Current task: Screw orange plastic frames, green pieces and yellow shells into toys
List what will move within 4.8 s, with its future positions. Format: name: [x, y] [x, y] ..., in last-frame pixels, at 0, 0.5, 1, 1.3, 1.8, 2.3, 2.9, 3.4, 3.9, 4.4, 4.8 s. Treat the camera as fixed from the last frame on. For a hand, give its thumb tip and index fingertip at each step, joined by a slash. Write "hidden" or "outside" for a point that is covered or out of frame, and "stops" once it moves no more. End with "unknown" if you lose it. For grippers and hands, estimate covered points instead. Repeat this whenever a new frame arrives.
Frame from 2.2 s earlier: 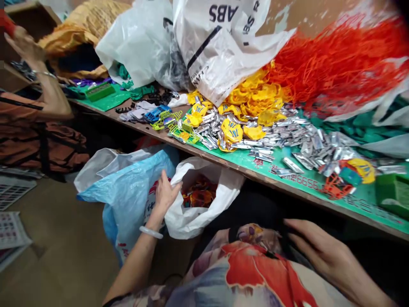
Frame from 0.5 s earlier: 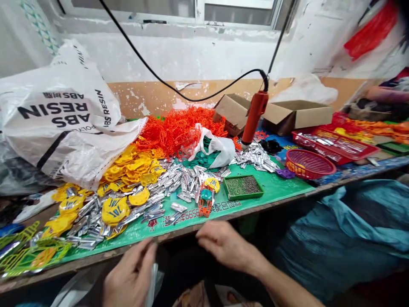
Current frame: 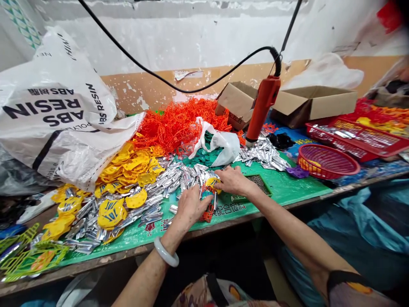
orange toy frame with green top: [207, 205] [208, 206] [207, 214] [207, 222] [200, 232] [194, 228] [196, 236] [196, 234] [197, 232] [203, 230] [196, 272]
yellow toy shell: [213, 183] [213, 180] [216, 184] [211, 194] [203, 202] [222, 221] [225, 229] [224, 229] [223, 230] [223, 229] [208, 234]
left hand: [210, 196]/[203, 197] [214, 196]/[201, 178] [211, 200]/[210, 192] [212, 205]/[210, 196] [203, 210]/[204, 208] [215, 240]/[222, 227] [221, 246]/[226, 229] [219, 247]/[225, 228] [217, 247]/[225, 229] [220, 249]/[226, 233] [209, 244]/[212, 251]
right hand: [214, 184]/[217, 179] [216, 185]/[211, 176] [219, 181]/[214, 173] [211, 190]/[208, 183] [204, 203]/[206, 191] [229, 242]/[226, 206] [226, 256]/[225, 215] [225, 253]/[223, 214] [223, 256]/[222, 216] [221, 253]/[221, 214] [211, 240]/[202, 229]

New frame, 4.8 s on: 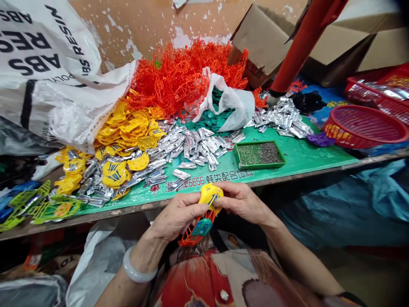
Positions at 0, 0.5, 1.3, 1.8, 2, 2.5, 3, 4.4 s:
orange toy frame with green top: [199, 228] [196, 236] [210, 216] [228, 206] [228, 206] [235, 203] [235, 200] [236, 198]
yellow toy shell: [212, 196] [208, 205] [214, 187] [229, 179] [229, 183] [238, 182] [237, 181] [234, 174]
red electric screwdriver: [304, 41] [304, 41] [304, 41] [322, 12] [308, 18] [303, 63] [301, 77] [298, 81]
left hand: [212, 205]/[215, 211] [200, 189]/[209, 210] [218, 188]/[220, 190] [231, 179]/[233, 183] [226, 175]/[231, 176] [239, 181]/[241, 183] [238, 179]/[241, 182] [238, 174]/[240, 180]
right hand: [215, 202]/[206, 192] [209, 205]/[201, 199] [243, 171]/[242, 161] [284, 55]/[295, 31] [270, 64]/[273, 46] [261, 100]/[271, 88] [262, 105]/[273, 99] [262, 109]/[270, 106]

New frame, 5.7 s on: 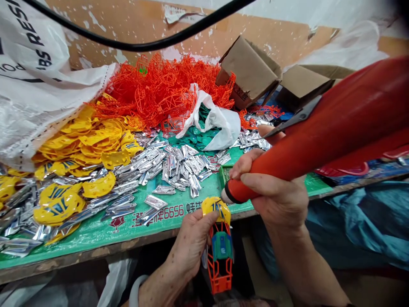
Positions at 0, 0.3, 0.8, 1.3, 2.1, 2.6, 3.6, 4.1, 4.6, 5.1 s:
red electric screwdriver: [326, 132] [320, 133] [347, 148] [320, 120] [294, 129] [297, 126] [362, 151] [353, 152] [356, 160] [330, 126]
right hand: [242, 174]/[258, 154] [238, 179]/[254, 152] [238, 188]/[249, 176] [266, 139]/[274, 139] [253, 143]/[261, 145] [257, 141]/[267, 140] [260, 189]/[281, 152] [256, 191]/[272, 165] [252, 196]/[261, 189] [268, 146]/[276, 148]

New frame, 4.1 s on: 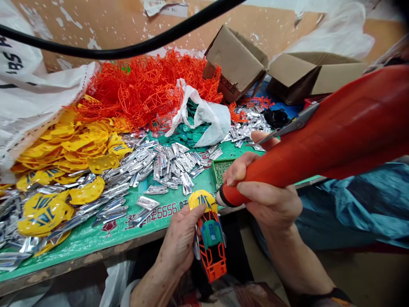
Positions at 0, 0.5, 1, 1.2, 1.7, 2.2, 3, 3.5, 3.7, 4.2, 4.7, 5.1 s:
orange toy frame with green top: [211, 242] [210, 244] [213, 248] [215, 250] [216, 251] [215, 251] [207, 245] [208, 241] [206, 242] [205, 242] [203, 246] [201, 252]
yellow toy shell: [203, 202] [202, 203] [210, 205] [214, 210] [215, 212] [215, 213] [210, 205] [209, 202] [208, 202] [207, 203] [205, 205] [206, 210]
red electric screwdriver: [323, 136] [327, 144] [309, 112] [292, 118] [285, 120] [283, 122] [289, 116] [326, 134] [314, 133] [304, 132] [312, 144] [332, 135]
left hand: [209, 202]/[208, 209] [210, 204]/[208, 210] [218, 209]/[217, 215] [218, 212]/[219, 221] [219, 216]/[221, 224] [212, 213]/[219, 218] [207, 208]/[210, 207] [205, 205]/[210, 203] [205, 206]/[209, 202] [204, 205]/[208, 202] [205, 208]/[207, 209] [199, 212]/[204, 212]
right hand: [236, 183]/[250, 156] [233, 189]/[242, 182] [251, 137]/[259, 138] [246, 138]/[252, 139] [244, 139]/[251, 138] [242, 139]/[249, 138] [248, 134]/[256, 132] [246, 173]/[266, 158] [237, 177]/[251, 160] [224, 183]/[236, 179] [218, 190]/[227, 182] [232, 188]/[245, 178]

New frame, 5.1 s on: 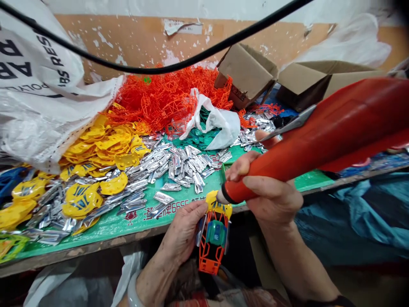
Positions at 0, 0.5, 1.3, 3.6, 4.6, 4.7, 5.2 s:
orange toy frame with green top: [213, 240] [197, 241] [174, 249] hidden hidden hidden hidden
yellow toy shell: [218, 204] [194, 205] [179, 210] hidden hidden hidden hidden
red electric screwdriver: hidden [301, 116] [296, 117] hidden [276, 25] stops
orange plastic frame: hidden hidden hidden hidden hidden [162, 135] [178, 175]
left hand: [212, 204]/[216, 206] [190, 208]/[189, 208] [167, 219]/[169, 213] [126, 160]/[133, 161] [158, 137]/[157, 115] [160, 146]/[157, 125] [191, 182]/[179, 169]
right hand: [245, 178]/[256, 170] [257, 135]/[284, 124] [254, 132]/[279, 123] unknown

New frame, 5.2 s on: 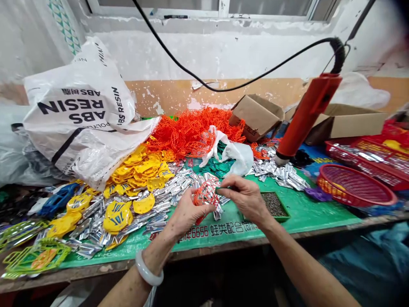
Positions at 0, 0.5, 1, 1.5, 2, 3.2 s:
orange plastic frame: [204, 199] [215, 219] [208, 214] [206, 209] [202, 212] [204, 212]
green plastic piece: [218, 190] [216, 205] [216, 209] [218, 212] [215, 220] [218, 216]
left hand: [217, 206]/[204, 193] [213, 208]/[215, 205] [208, 207]/[213, 203] [216, 210]/[218, 206] [213, 213]/[211, 214] [212, 212]/[212, 205]
right hand: [218, 188]/[220, 190] [222, 213]/[220, 210] [219, 217]/[222, 218] [217, 218]/[217, 216] [216, 225]/[211, 215] [219, 222]/[214, 207]

